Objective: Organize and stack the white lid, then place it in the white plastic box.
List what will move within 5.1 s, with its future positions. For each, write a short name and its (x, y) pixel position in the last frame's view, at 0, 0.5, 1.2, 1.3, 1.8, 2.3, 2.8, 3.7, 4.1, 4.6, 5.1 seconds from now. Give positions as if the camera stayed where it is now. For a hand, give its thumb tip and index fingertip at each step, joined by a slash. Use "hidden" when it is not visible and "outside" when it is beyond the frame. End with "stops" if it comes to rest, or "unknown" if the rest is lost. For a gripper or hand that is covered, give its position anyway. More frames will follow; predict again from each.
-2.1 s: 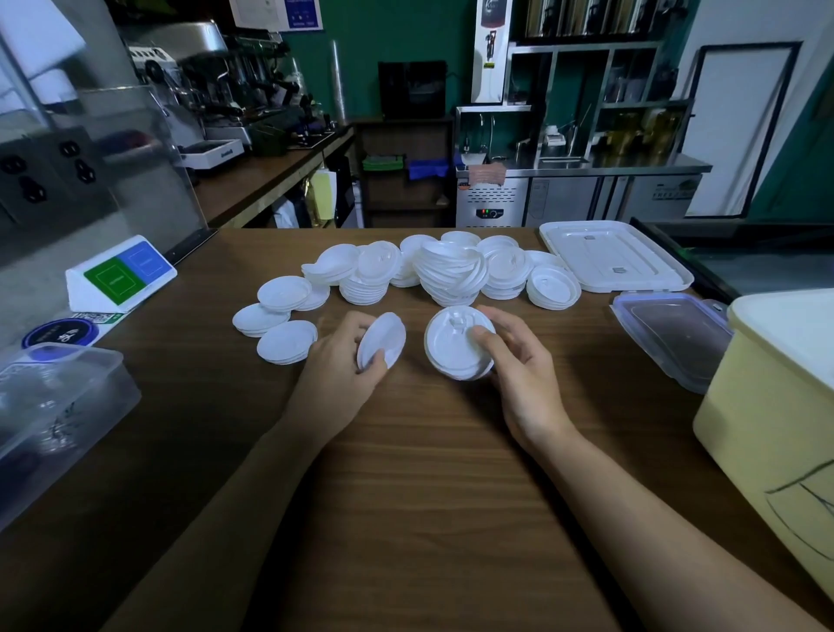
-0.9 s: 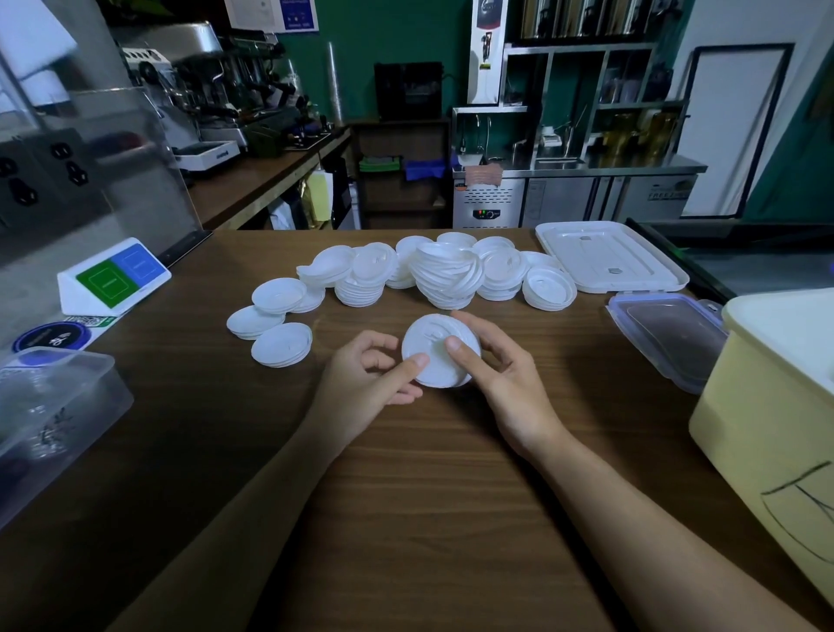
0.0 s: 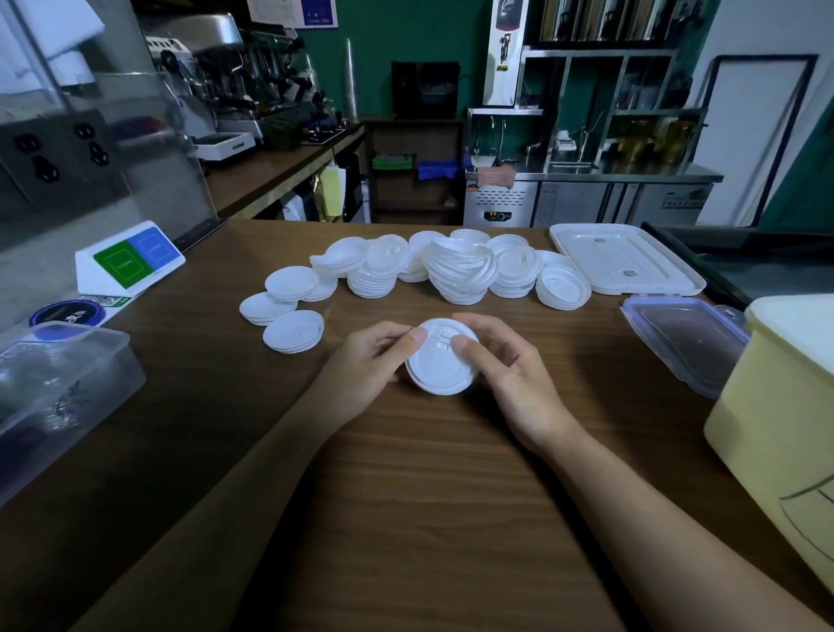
stack of white lids: (442, 356) (447, 354) (464, 342) (466, 343) (451, 353) (452, 350) (455, 345) (459, 343) (511, 363) (504, 355) (510, 349)
white plastic lid: (293, 331) (316, 335) (393, 337) (395, 337) (449, 354) hidden hidden hidden hidden hidden hidden
white plastic lid: (291, 283) (291, 283) (291, 283) (291, 283) (291, 283) (291, 283) (291, 283) (323, 305) (400, 344) (424, 324) (455, 340)
white plastic lid: (319, 287) (319, 287) (319, 287) (319, 287) (319, 287) (319, 287) (319, 287) (355, 309) (435, 355) (469, 341) (469, 341)
left hand: (419, 330)/(424, 343) (321, 348)/(320, 339) (364, 339)/(370, 318) (367, 336)/(377, 312) (413, 351)/(420, 323) (442, 365)/(434, 323) (366, 334)/(363, 309) (341, 329)/(343, 324) (402, 380)/(421, 368) (412, 347)/(410, 307) (441, 353)/(438, 308)
right hand: (458, 340)/(453, 321) (458, 338)/(454, 320) (465, 335)/(472, 302) (466, 334)/(469, 303) (457, 339)/(449, 315) (464, 331)/(453, 314) (461, 333)/(458, 311) (466, 329)/(465, 308) (514, 347)/(517, 322) (510, 347)/(512, 316) (509, 350)/(509, 314)

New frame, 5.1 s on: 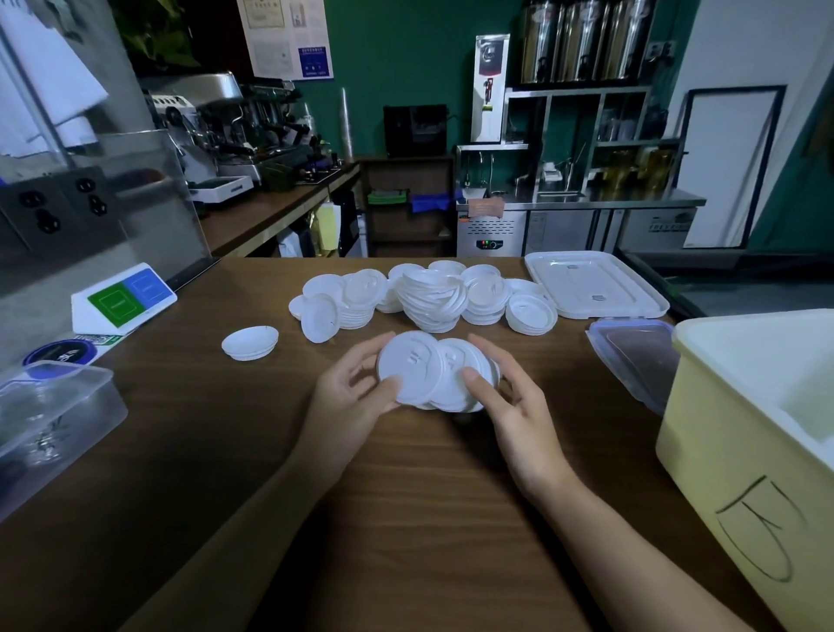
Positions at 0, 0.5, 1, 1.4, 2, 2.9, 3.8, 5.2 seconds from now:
stack of white lids: (464, 375) (449, 381) (451, 385) (449, 388) (477, 377) (450, 384) (439, 403) outside
white plastic lid: (410, 367) (436, 380) hidden hidden hidden hidden hidden hidden
white plastic lid: (418, 368) (418, 368) (418, 368) (418, 368) (405, 373) (434, 381) hidden hidden
left hand: (401, 380)/(398, 338) (417, 383)/(409, 371) (431, 388)/(428, 368) (441, 393)/(429, 365) (417, 409)/(402, 396) (417, 381)/(421, 363) (435, 395)/(431, 370) outside
right hand: (463, 376)/(463, 341) (460, 377)/(453, 348) (461, 383)/(458, 351) (460, 377)/(457, 353) (476, 363)/(480, 339) (463, 366)/(451, 343) (451, 375)/(440, 362) outside

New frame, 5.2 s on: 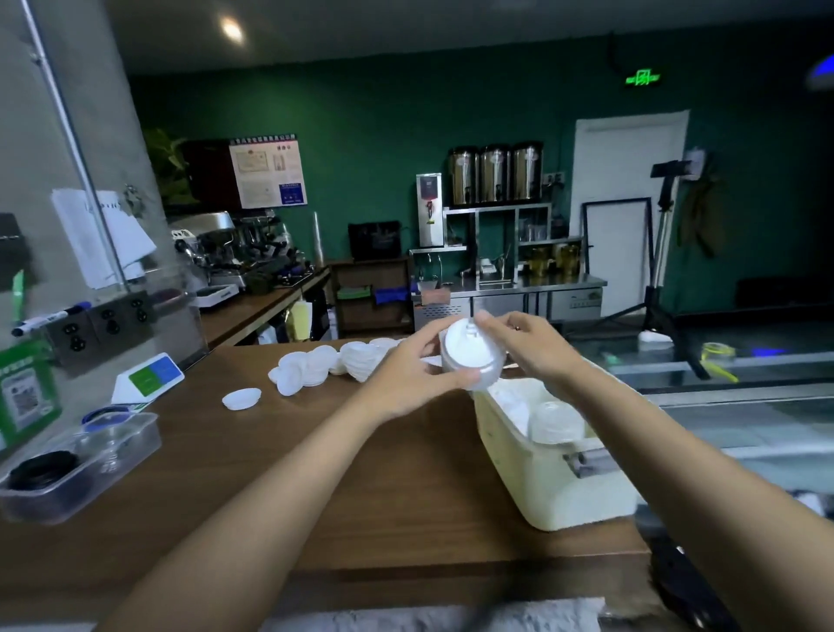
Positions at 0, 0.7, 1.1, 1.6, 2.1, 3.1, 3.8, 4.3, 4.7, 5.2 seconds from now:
stack of white lids: (470, 353) (553, 380) (557, 392) (558, 389) (557, 394) hidden hidden hidden hidden hidden
white plastic lid: (241, 399) (241, 399) (241, 399) (241, 399) (241, 399) (241, 399) (241, 399) (241, 392) (269, 402) (347, 418)
left hand: (477, 375)/(465, 320) (563, 389)/(539, 360) (571, 400)/(523, 389) (567, 390)/(545, 373) (560, 398)/(544, 383) (413, 374)/(408, 360) (279, 443)/(271, 427) (273, 405)/(254, 395) (270, 411)/(262, 409) (334, 414)/(336, 390)
right hand: (475, 310)/(484, 335) (568, 352)/(556, 360) (564, 372)/(560, 366) (563, 376)/(581, 390) (554, 381)/(575, 396) (438, 364)/(429, 349) (310, 447)/(316, 429) (306, 428)/(309, 411) (320, 424)/(321, 412) (347, 409)/(352, 387)

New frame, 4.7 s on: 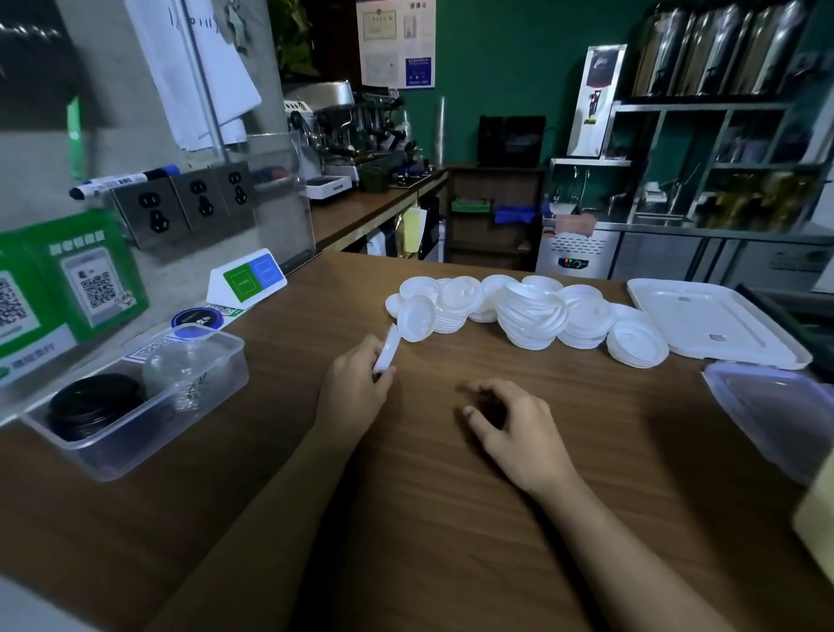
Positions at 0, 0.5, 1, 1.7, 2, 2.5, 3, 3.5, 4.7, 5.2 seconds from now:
white plastic lid: (387, 351) (512, 416) (515, 405) (524, 380) (524, 381) (523, 381) (511, 383) (512, 396) (545, 379) (590, 411)
white plastic lid: (416, 318) (416, 318) (416, 318) (415, 318) (422, 316) (467, 359) (495, 389) hidden hidden hidden
white plastic lid: hidden hidden hidden hidden hidden hidden hidden hidden (460, 341) (508, 364)
white plastic lid: hidden hidden hidden hidden hidden hidden hidden hidden (489, 326) (537, 357)
left hand: (389, 368)/(379, 364) (498, 410)/(502, 367) (492, 407)/(491, 376) (426, 338)/(409, 317) (428, 334)/(418, 325) (467, 361)/(457, 328) (484, 364)/(500, 350) (495, 376)/(503, 352) (462, 370)/(470, 362) (502, 389)/(519, 368)
right hand: (465, 412)/(466, 391) (522, 410)/(532, 371) (516, 406)/(513, 392) (526, 384)/(537, 365) (526, 384)/(536, 368) (534, 381)/(534, 361) (532, 384)/(523, 363) (524, 386)/(521, 375) (554, 369)/(556, 361) (600, 406)/(606, 397)

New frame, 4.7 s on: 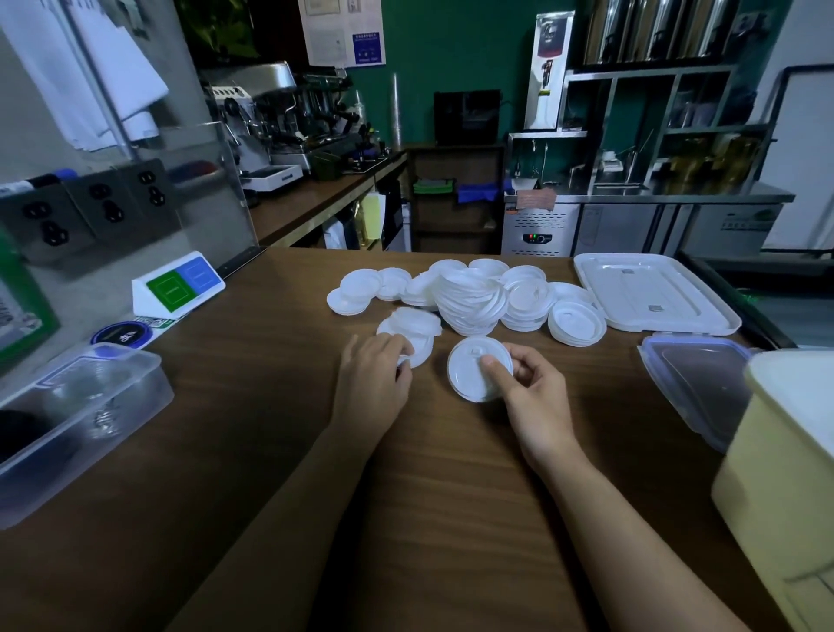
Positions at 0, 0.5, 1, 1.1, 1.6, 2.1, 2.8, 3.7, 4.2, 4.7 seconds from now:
white plastic lid: (480, 369) (519, 400) (523, 401) (522, 413) (516, 426) (503, 425) (492, 420) (507, 418) (509, 409) (512, 406)
white plastic lid: (395, 336) (435, 360) (463, 380) (474, 399) (489, 404) (501, 418) hidden hidden hidden hidden
white plastic lid: hidden hidden hidden hidden (432, 371) (432, 371) (432, 371) (424, 379) (458, 359) (486, 402)
white plastic lid: (416, 321) (455, 360) stops
left hand: (399, 366)/(406, 357) (431, 385)/(444, 363) (432, 377)/(455, 351) (440, 385)/(468, 355) (483, 400)/(469, 363) (478, 403)/(490, 374) (480, 407)/(479, 374) (418, 403)/(440, 387) (448, 380)/(440, 334) (474, 397)/(456, 381)
right hand: (485, 359)/(489, 350) (527, 395)/(533, 385) (531, 388)/(534, 366) (527, 395)/(522, 375) (514, 394)/(513, 384) (507, 398)/(500, 385) (509, 398)/(494, 386) (514, 397)/(519, 377) (517, 398)/(519, 379) (525, 393)/(520, 372)

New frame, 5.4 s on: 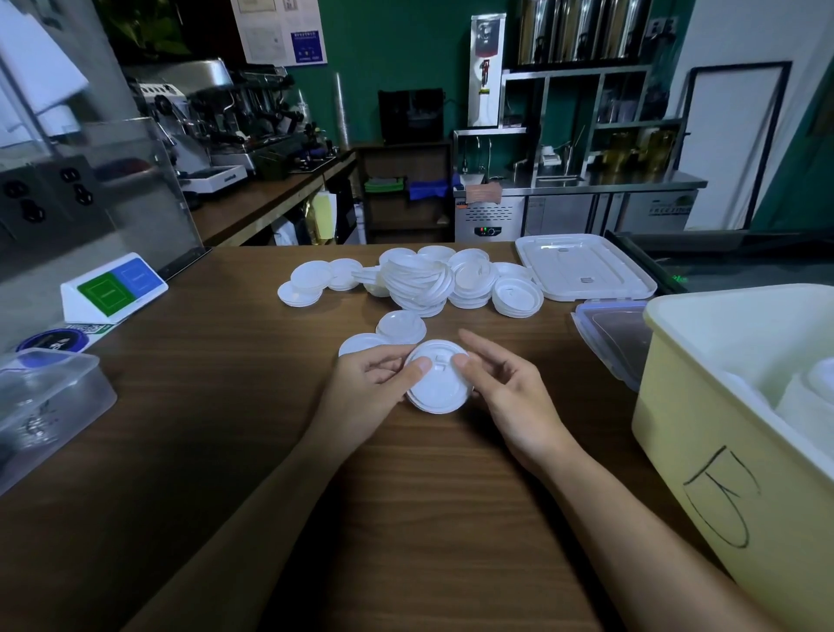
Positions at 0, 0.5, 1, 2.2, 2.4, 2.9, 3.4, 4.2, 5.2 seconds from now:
white plastic lid: (438, 377) (440, 380) (454, 383) (445, 379) (442, 383) (436, 385) (462, 376) (459, 373) (445, 375)
white plastic lid: (364, 351) (370, 357) (381, 363) (443, 377) hidden hidden hidden hidden hidden
white plastic lid: hidden hidden hidden (385, 359) (385, 359) (386, 361) (387, 363) (407, 335) (444, 372)
left hand: (424, 363)/(422, 349) (416, 366)/(408, 348) (375, 385)/(396, 370) (427, 374)/(434, 333) (429, 365)/(433, 338) (427, 375)/(425, 345) (396, 384)/(407, 371) (398, 352)/(392, 312) (430, 366)/(409, 368)
right hand: (457, 359)/(456, 334) (458, 361)/(454, 340) (467, 355)/(460, 350) (456, 359)/(453, 345) (454, 359)/(452, 340) (449, 370)/(445, 349) (464, 358)/(465, 341) (471, 361)/(465, 338) (461, 355)/(455, 336)

